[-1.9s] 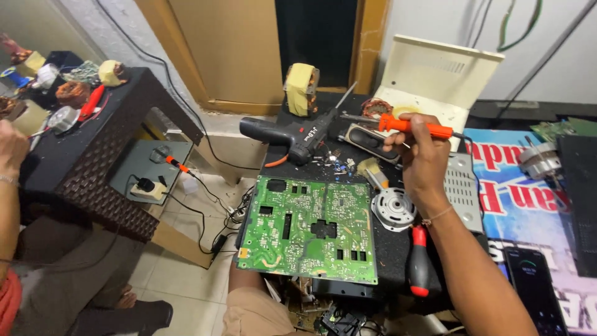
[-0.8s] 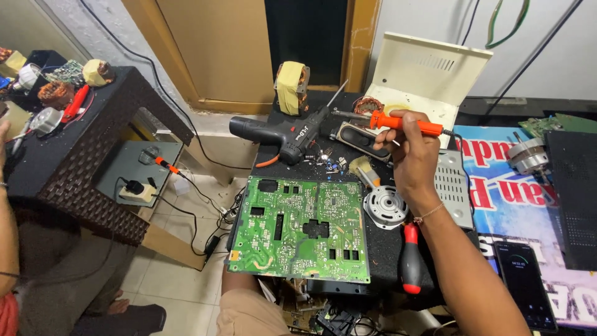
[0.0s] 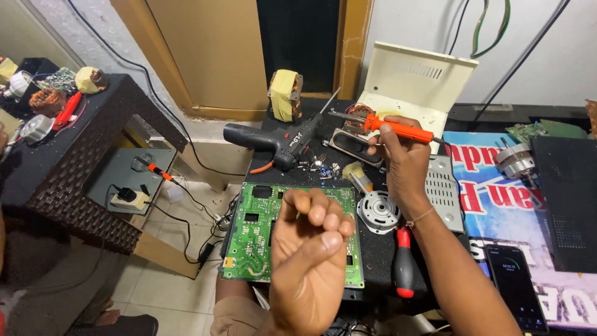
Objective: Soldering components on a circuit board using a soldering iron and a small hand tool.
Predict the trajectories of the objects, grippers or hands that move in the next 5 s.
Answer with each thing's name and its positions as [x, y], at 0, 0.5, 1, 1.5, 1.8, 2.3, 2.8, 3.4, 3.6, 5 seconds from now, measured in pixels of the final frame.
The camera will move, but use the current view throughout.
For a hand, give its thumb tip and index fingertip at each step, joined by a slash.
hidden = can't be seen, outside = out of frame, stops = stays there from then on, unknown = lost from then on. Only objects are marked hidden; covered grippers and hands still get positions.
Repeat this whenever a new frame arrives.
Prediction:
orange soldering iron: [383, 126] [383, 125] [382, 126] [383, 126] [383, 126] [382, 125] [380, 127] [379, 127] [378, 128] [345, 131]
coil of silver solder wire: hidden hidden hidden hidden hidden [387, 284] [360, 236] [365, 247] [367, 247] [332, 167]
left hand: [335, 243]/[305, 214] [337, 240]/[304, 210] [306, 202]/[311, 197] [319, 183]/[318, 180] [325, 183]/[325, 176] [339, 188]/[342, 182] [336, 203]/[351, 193] [363, 253]/[357, 249] [371, 263]/[357, 254] [330, 161]/[332, 148]
right hand: [382, 125]/[387, 121] [383, 125]/[386, 122] [383, 123]/[385, 118] [382, 124]/[385, 118] [382, 124]/[383, 118] [382, 123]/[384, 117] [380, 124]/[381, 119] [382, 124]/[382, 120] [382, 124]/[381, 120] [341, 158]/[350, 120]

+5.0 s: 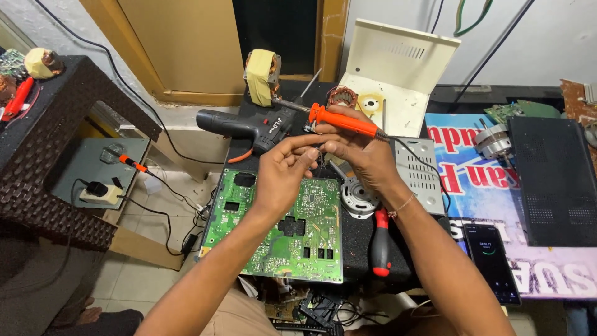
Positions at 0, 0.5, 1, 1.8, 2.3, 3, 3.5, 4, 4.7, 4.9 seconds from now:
orange soldering iron: [328, 117] [323, 126] [334, 122] [337, 120] [337, 118] [365, 109] [366, 109] [366, 110] [370, 107] [371, 107]
coil of silver solder wire: [315, 156] [313, 158] [318, 159] [320, 157] [310, 159] [291, 156] [295, 158] [302, 145] [305, 144] [308, 140]
left hand: [314, 150]/[315, 136] [323, 162]/[301, 150] [323, 167]/[328, 159] [309, 165]/[320, 165] [303, 159]/[314, 161] [287, 157]/[290, 155] [292, 163]/[291, 160] [302, 150]/[301, 146] [304, 149]/[299, 147] [304, 143]/[300, 145]
right hand: [325, 146]/[333, 105] [318, 157]/[325, 114] [324, 142]/[335, 110] [329, 137]/[342, 108] [328, 134]/[342, 108] [379, 109]/[372, 101] [379, 108]/[372, 100] stops

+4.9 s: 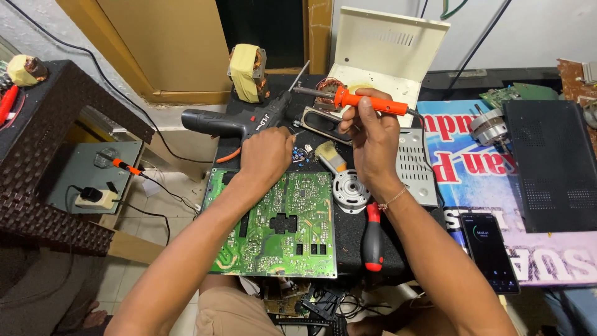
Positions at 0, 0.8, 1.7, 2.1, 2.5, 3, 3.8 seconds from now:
coil of silver solder wire: [294, 136] [290, 193] [282, 190] [287, 180] [287, 179] [292, 186] [284, 177]
left hand: [291, 140]/[288, 142] [287, 191]/[291, 198] [287, 198]/[289, 190] [297, 184]/[301, 180] [299, 181]/[303, 176] [307, 189]/[311, 184] [297, 180]/[301, 175]

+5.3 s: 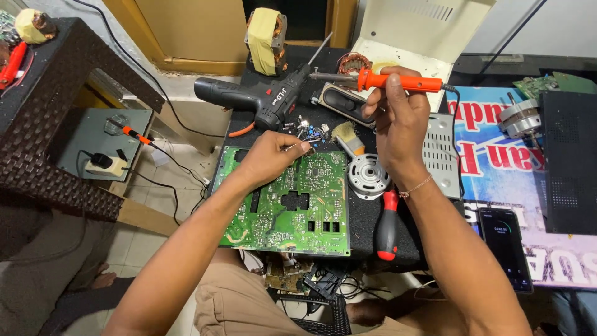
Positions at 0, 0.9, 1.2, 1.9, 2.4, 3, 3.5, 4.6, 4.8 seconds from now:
orange soldering iron: [380, 80] [380, 81] [379, 80] [381, 81] [376, 84] [375, 85] [382, 94] [347, 132] [347, 132]
coil of silver solder wire: [294, 147] [302, 156] [300, 151] [260, 155] [268, 180] [265, 173] [264, 160] [284, 174] [286, 175]
left hand: [307, 145]/[310, 148] [310, 164]/[316, 153] [311, 159]/[315, 151] [284, 161]/[289, 147] [283, 183]/[286, 171] [275, 176]/[280, 168] [274, 164]/[281, 156] [294, 180]/[300, 173] [295, 182]/[301, 175]
right hand: [396, 76]/[386, 68] [396, 77]/[386, 69] [397, 74]/[387, 69] [402, 76]/[387, 71] [393, 77]/[378, 77] [396, 76]/[381, 73] [406, 78]/[387, 83] [337, 116]/[336, 131] [337, 117]/[336, 131]

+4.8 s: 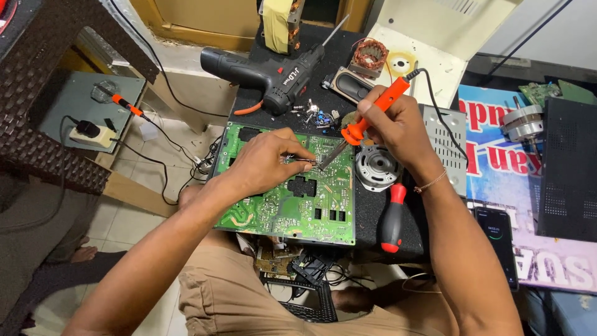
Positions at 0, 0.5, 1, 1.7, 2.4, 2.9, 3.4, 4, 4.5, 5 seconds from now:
left hand: [307, 167]/[312, 160] [307, 167]/[311, 158] [304, 164]/[308, 160] [304, 160]/[311, 154] [305, 161]/[310, 156] [304, 156]/[310, 153] stops

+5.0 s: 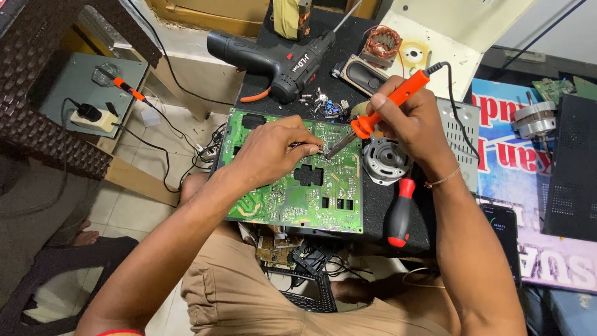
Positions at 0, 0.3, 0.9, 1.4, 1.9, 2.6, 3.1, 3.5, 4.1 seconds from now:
orange soldering iron: [379, 113] [379, 113] [380, 113] [382, 110] [388, 108] stops
left hand: [316, 146]/[321, 145] [314, 143]/[318, 143] [312, 144]/[317, 143] [311, 143]/[317, 143] [318, 152]/[323, 150] [317, 152]/[321, 152] [317, 156]/[322, 149] stops
right hand: [374, 97]/[368, 108] [375, 98]/[367, 108] [373, 98]/[368, 108] [381, 92]/[371, 105] [389, 86]/[379, 102] [390, 87]/[381, 101] [390, 87]/[382, 108] stops

